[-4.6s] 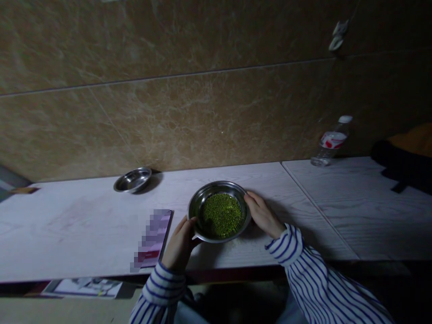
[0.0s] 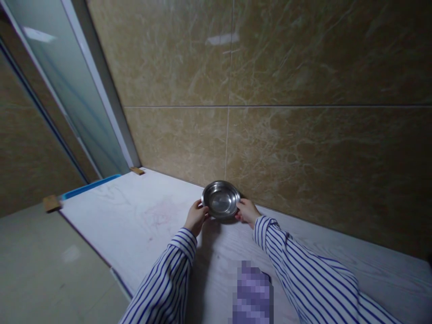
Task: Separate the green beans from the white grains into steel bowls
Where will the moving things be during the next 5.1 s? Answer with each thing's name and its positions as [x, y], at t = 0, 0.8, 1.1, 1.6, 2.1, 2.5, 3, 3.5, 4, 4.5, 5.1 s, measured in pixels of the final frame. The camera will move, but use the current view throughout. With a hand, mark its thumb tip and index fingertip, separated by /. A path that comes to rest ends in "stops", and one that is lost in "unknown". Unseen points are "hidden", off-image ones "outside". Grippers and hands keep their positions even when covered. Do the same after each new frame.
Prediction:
steel bowl for white grains: hidden [345, 248] [401, 303] outside outside outside outside outside hidden hidden outside

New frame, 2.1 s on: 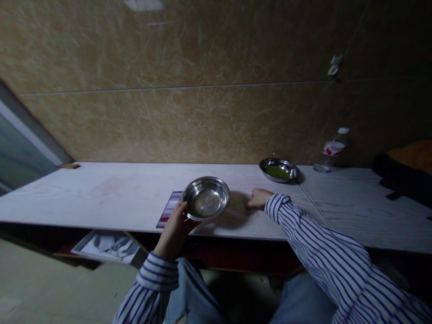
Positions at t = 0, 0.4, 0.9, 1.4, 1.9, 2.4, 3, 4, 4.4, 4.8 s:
steel bowl for white grains: [205, 199] [204, 198] [204, 202] [215, 227] [231, 267] [245, 276] [246, 259] [245, 254] [251, 255] [249, 255]
clear purple plastic scraper: [250, 207] [255, 202] [259, 197] [261, 194] [275, 196] [281, 202] [263, 200] [254, 198] [264, 198] [263, 213]
right hand: [247, 207]/[250, 203] [246, 195]/[247, 192] [254, 188]/[254, 193] [263, 189]/[260, 189] [278, 196]/[275, 188] [282, 199]/[278, 191] [267, 197]/[262, 192] [251, 195]/[245, 192] [266, 196]/[259, 191] [264, 209]/[257, 202]

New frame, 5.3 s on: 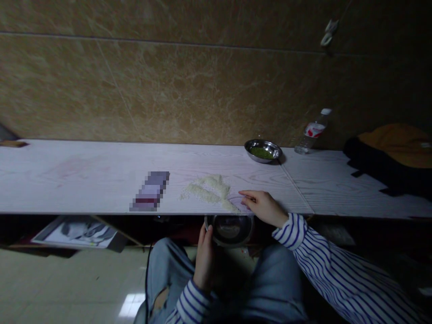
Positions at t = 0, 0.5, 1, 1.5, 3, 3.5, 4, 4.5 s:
clear purple plastic scraper: [240, 202] [246, 199] [243, 201] [242, 173] [233, 201] [239, 195] [229, 206] [244, 191]
right hand: [243, 200]/[236, 194] [251, 195]/[245, 189] [248, 197]/[242, 191] [244, 170]/[239, 166] [235, 198]/[229, 193] [241, 192]/[234, 187] [233, 203]/[227, 197] [245, 186]/[239, 180]

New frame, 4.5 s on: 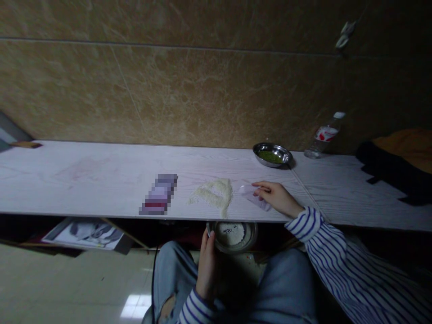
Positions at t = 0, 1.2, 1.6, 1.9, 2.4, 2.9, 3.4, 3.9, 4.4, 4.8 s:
clear purple plastic scraper: [254, 196] [241, 182] [240, 193] [241, 208] [242, 208] [244, 209] [236, 173] [226, 175] [227, 185] [237, 181]
right hand: [256, 191]/[249, 185] [244, 177]/[238, 173] [242, 191]/[236, 187] [243, 202]/[235, 198] [246, 205]/[240, 199] [248, 206]/[241, 201] [235, 169]/[231, 166] [225, 171]/[222, 170] [226, 182]/[221, 181] [237, 177]/[233, 174]

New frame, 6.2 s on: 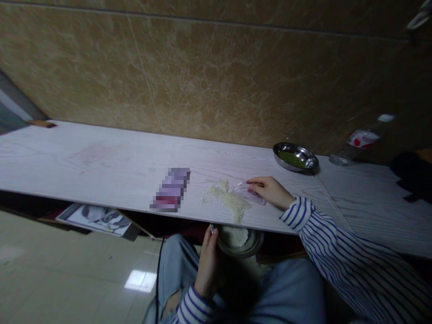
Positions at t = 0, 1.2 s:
right hand: [250, 188]/[244, 184] [259, 184]/[253, 180]

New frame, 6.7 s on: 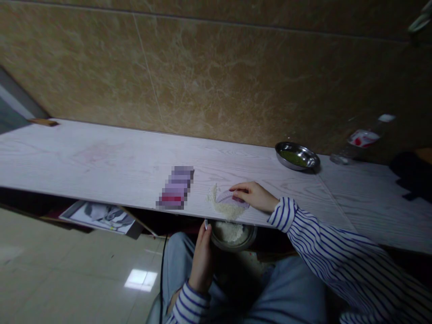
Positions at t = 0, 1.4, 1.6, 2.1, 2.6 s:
steel bowl for white grains: [232, 233] [237, 237] [238, 236] [224, 234] [215, 235]
clear purple plastic scraper: [232, 199] [269, 186] [261, 191] [236, 174] [212, 185]
pile of white grains: [225, 206] [213, 197] stops
left hand: [210, 226]/[214, 216] [216, 227]/[219, 218] [216, 227]/[221, 219] [201, 226]/[204, 217] [191, 227]/[195, 218]
right hand: [233, 194]/[227, 192] [269, 181]/[264, 177] [262, 188]/[259, 184] [237, 170]/[233, 167] [212, 180]/[206, 180]

